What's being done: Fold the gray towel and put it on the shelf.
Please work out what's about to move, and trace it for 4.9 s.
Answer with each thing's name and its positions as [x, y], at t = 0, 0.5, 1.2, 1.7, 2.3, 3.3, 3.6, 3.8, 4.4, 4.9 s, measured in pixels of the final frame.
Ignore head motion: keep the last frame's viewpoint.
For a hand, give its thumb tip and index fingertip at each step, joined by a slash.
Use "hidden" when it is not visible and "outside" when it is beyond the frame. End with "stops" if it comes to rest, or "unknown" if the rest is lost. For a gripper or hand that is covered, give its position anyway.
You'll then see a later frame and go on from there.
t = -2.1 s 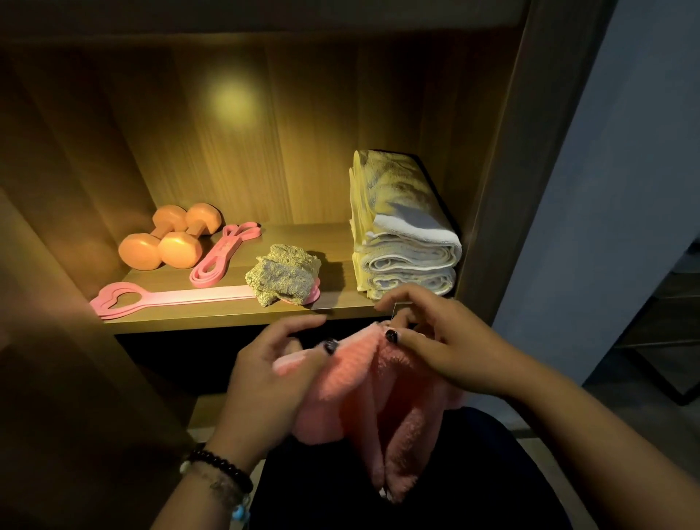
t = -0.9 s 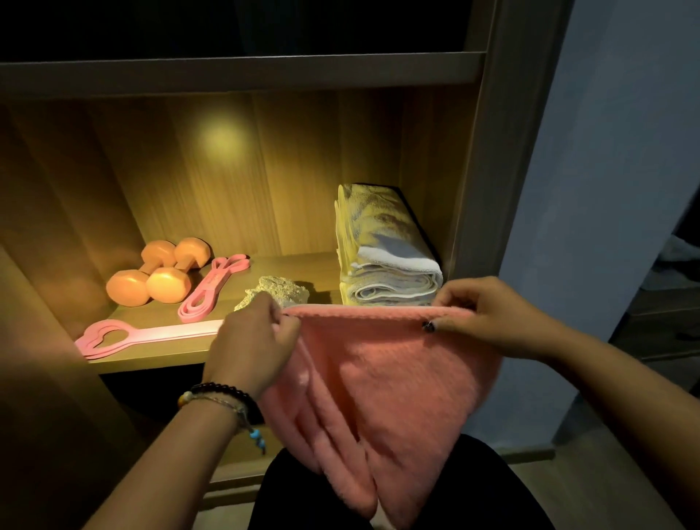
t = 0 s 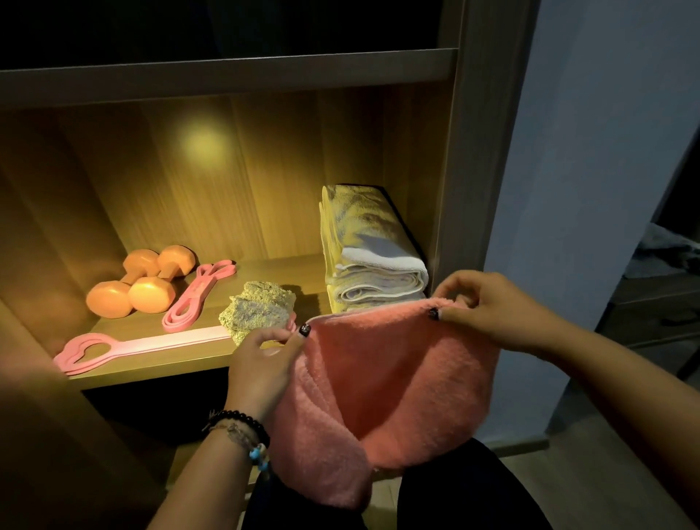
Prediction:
pink towel: [377, 393] [359, 418] [370, 448] [346, 382] [352, 327] [365, 332] [368, 340] [368, 344] [353, 351] [366, 351]
left hand: [308, 333]/[298, 337] [333, 389]/[329, 373] [339, 391]/[334, 349] [324, 283]/[344, 248] [208, 268]/[235, 251] [250, 294]/[254, 288] [252, 297]/[252, 293] [250, 295]/[247, 290] [244, 275]/[250, 282] [258, 283]/[267, 297]
right hand: [432, 312]/[433, 305] [379, 376]/[350, 356] [332, 364]/[361, 389] [359, 336]/[348, 340] [456, 291]/[450, 287] [477, 255]/[476, 246] [477, 251]/[476, 245] [478, 253]/[473, 250] [460, 275]/[461, 273] [465, 261]/[457, 261]

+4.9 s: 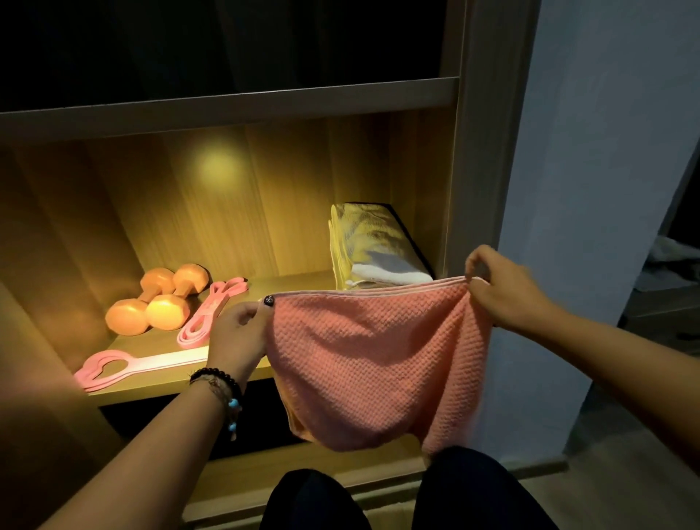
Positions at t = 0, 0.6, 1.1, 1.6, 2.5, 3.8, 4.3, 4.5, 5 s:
pink towel: [377, 366] [351, 358] [359, 379] [355, 371] [388, 341] [382, 358] [375, 356] [374, 441] [416, 502]
left hand: [272, 300]/[281, 314] [315, 273]/[310, 261] [327, 273]/[333, 260] [335, 281]/[336, 260] [314, 293]/[318, 277] [360, 388]/[335, 358] [297, 313]/[313, 335] [314, 416]/[300, 409] [309, 484]/[306, 477]
right hand: [473, 276]/[465, 277] [387, 302]/[367, 277] [345, 269]/[333, 265] [346, 259]/[353, 253] [385, 265]/[398, 260] [361, 247]/[362, 261] [444, 218]/[448, 242] [462, 299]/[481, 332] [512, 416]/[513, 445]

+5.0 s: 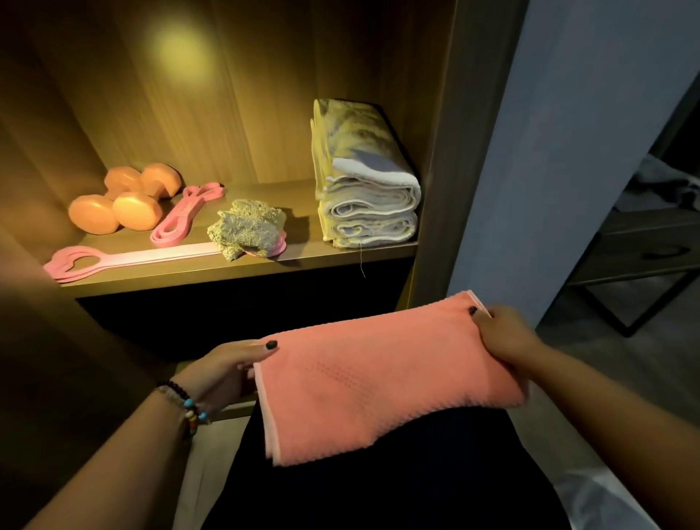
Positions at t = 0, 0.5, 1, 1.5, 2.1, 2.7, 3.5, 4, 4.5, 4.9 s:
pink towel: [383, 374] [381, 367] [366, 381] [364, 379] [361, 386] [361, 382] [377, 316] [364, 404] [360, 405] [359, 407]
left hand: [285, 356]/[283, 354] [296, 335]/[300, 335] [263, 350]/[269, 357] [260, 347]/[265, 360] [337, 359]/[330, 328] [342, 437]/[342, 363] [243, 239]/[251, 238] [287, 384]/[263, 344] [293, 456]/[314, 414] [258, 444]/[284, 416]
right hand: [479, 307]/[475, 331] [464, 315]/[456, 324] [461, 326]/[457, 333] [471, 325]/[466, 334] [364, 354]/[353, 332] [376, 395]/[365, 363] [464, 280]/[454, 281] [417, 376]/[413, 356] [418, 434]/[391, 418] [436, 452]/[403, 433]

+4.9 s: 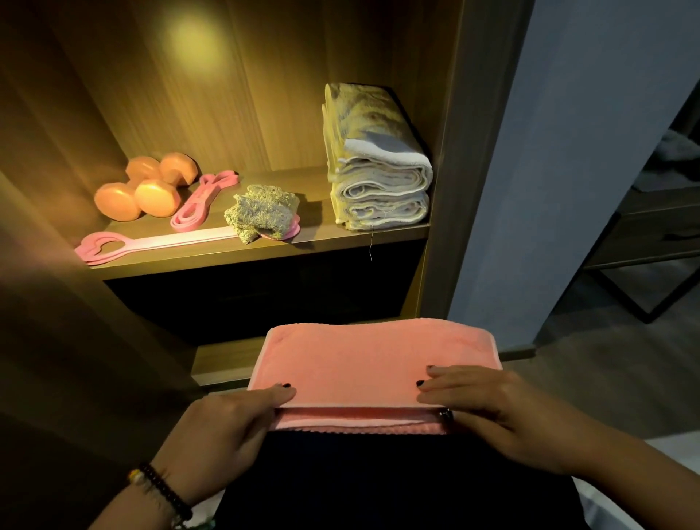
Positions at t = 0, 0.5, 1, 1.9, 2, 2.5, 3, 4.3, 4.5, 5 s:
pink towel: [372, 375] [375, 376] [382, 378] [390, 375] [389, 372] [376, 271] [390, 294] [362, 273] [396, 295] [449, 355]
left hand: [277, 409]/[300, 384] [346, 333]/[353, 314] [344, 358]/[329, 325] [306, 337]/[293, 338] [315, 321]/[298, 310] [345, 248]/[349, 218] [383, 266]/[372, 231] [312, 284]/[317, 274] [332, 290]/[361, 297] [377, 364]/[397, 336]
right hand: [447, 415]/[414, 399] [388, 334]/[373, 317] [415, 343]/[437, 316] [457, 327]/[469, 321] [454, 309]/[468, 298] [396, 214]/[401, 177] [368, 220]/[366, 204] [405, 274]/[409, 260] [442, 283]/[433, 274] [506, 360]/[484, 331]

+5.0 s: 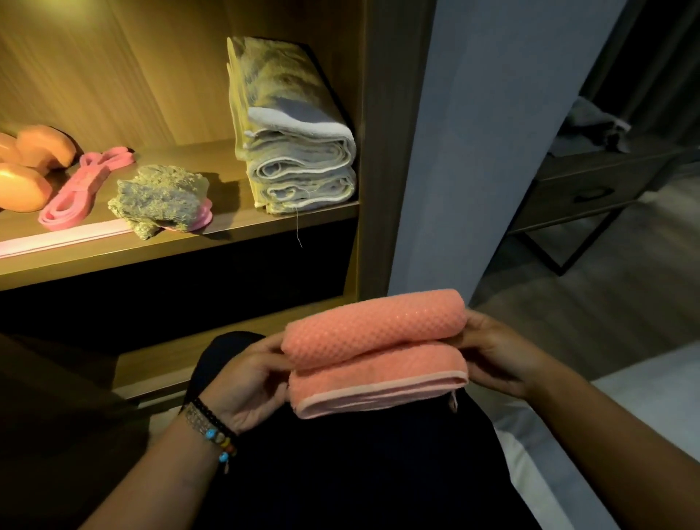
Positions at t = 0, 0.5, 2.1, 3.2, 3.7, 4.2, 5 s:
pink towel: [376, 352] [354, 373] [177, 137] [177, 123] [175, 114] stops
small gray textured towel: [160, 199] [160, 199] [160, 199] [160, 199] [154, 197] [136, 113] [251, 164]
left hand: [304, 367]/[325, 333] [326, 403]/[311, 339] [163, 134]/[163, 152] [138, 169]/[147, 163] [76, 211]/[54, 183] [94, 197]/[78, 170] [201, 122]/[198, 88]
right hand: [435, 345]/[412, 318] [388, 355]/[387, 332] [210, 146]/[200, 123] [209, 155]/[184, 107] [127, 196]/[153, 190] [120, 30]/[121, 40] outside

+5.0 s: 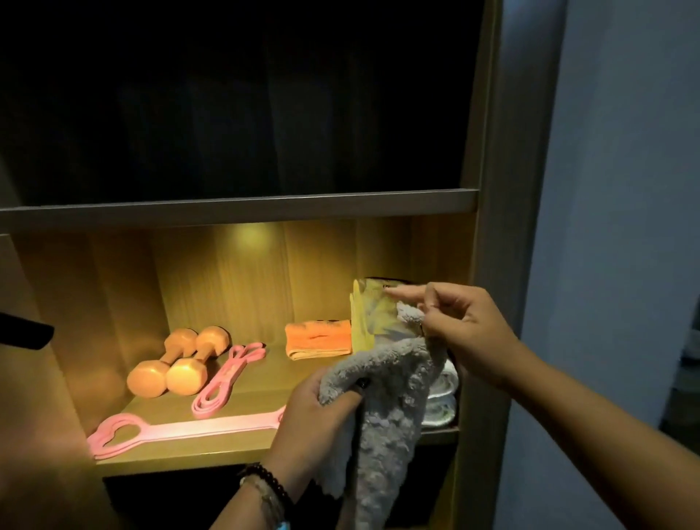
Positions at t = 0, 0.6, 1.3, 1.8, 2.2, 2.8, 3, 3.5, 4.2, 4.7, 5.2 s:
small gray textured towel: [385, 415] [380, 410] [381, 443] [390, 507] outside [432, 488] [402, 510] outside outside [309, 454] [299, 444]
left hand: [361, 391]/[364, 369] [357, 338]/[355, 330] [300, 410]/[292, 373] [330, 441]/[324, 397] [357, 492]/[351, 457] [360, 505]/[365, 487] [352, 490]/[369, 470] [356, 488]/[364, 458] [343, 469]/[349, 444] [262, 426]/[272, 397] [231, 438]/[233, 412]
right hand: [414, 317]/[434, 331] [394, 359]/[385, 341] [413, 359]/[421, 362] [440, 443]/[397, 429] [397, 481]/[404, 476] [443, 399]/[440, 379] [417, 443]/[423, 441] [381, 485]/[386, 481] [380, 503]/[377, 483] [354, 430]/[389, 438] [332, 399]/[324, 371]

